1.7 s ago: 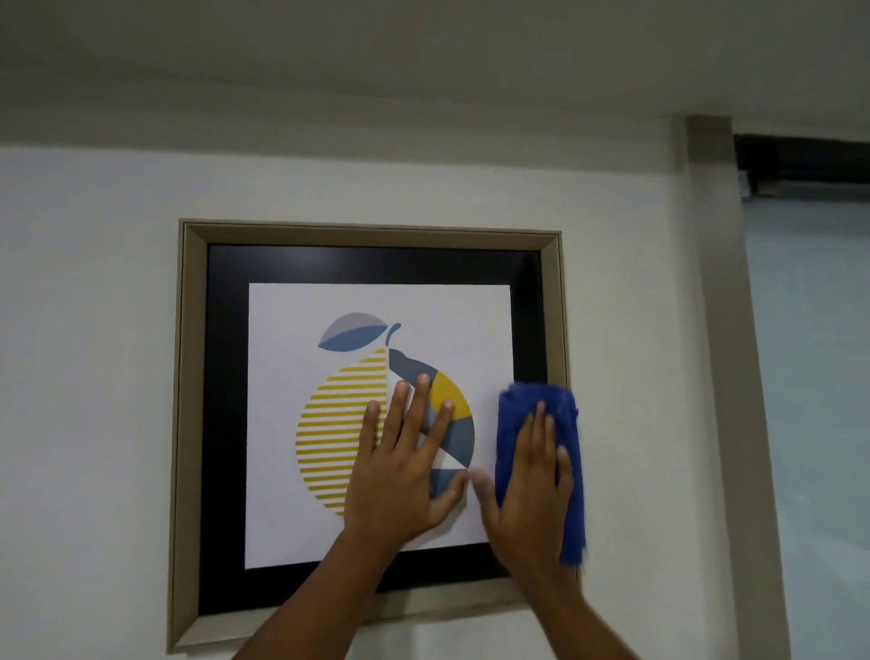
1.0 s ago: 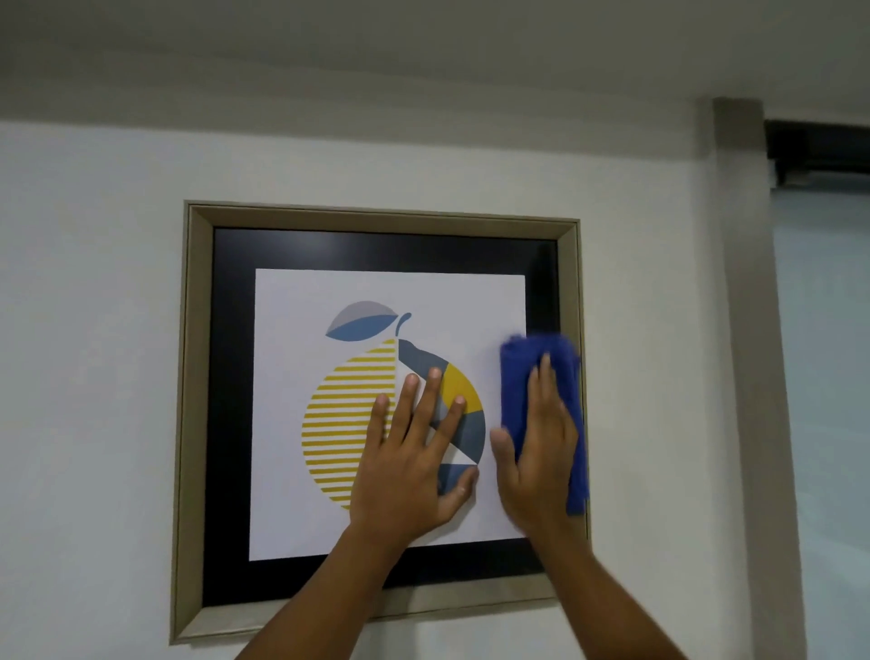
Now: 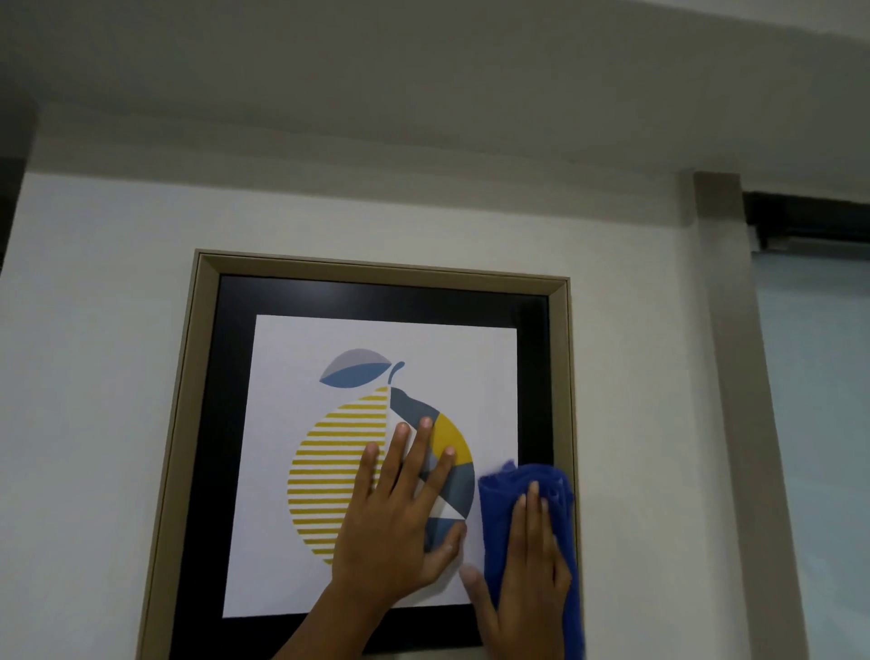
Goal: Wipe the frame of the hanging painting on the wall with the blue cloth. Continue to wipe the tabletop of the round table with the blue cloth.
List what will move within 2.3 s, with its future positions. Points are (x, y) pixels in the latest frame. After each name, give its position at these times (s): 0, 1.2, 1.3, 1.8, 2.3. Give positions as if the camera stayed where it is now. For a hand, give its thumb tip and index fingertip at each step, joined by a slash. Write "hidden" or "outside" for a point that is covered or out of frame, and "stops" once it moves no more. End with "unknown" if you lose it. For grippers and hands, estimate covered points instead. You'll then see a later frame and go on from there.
blue cloth: (530, 544) (590, 607) (629, 652) outside hidden
left hand: (465, 519)/(444, 441) (540, 645)/(513, 549) outside/(567, 603) outside unknown
right hand: (472, 543)/(528, 479) (566, 614)/(587, 562) outside/(633, 609) outside unknown

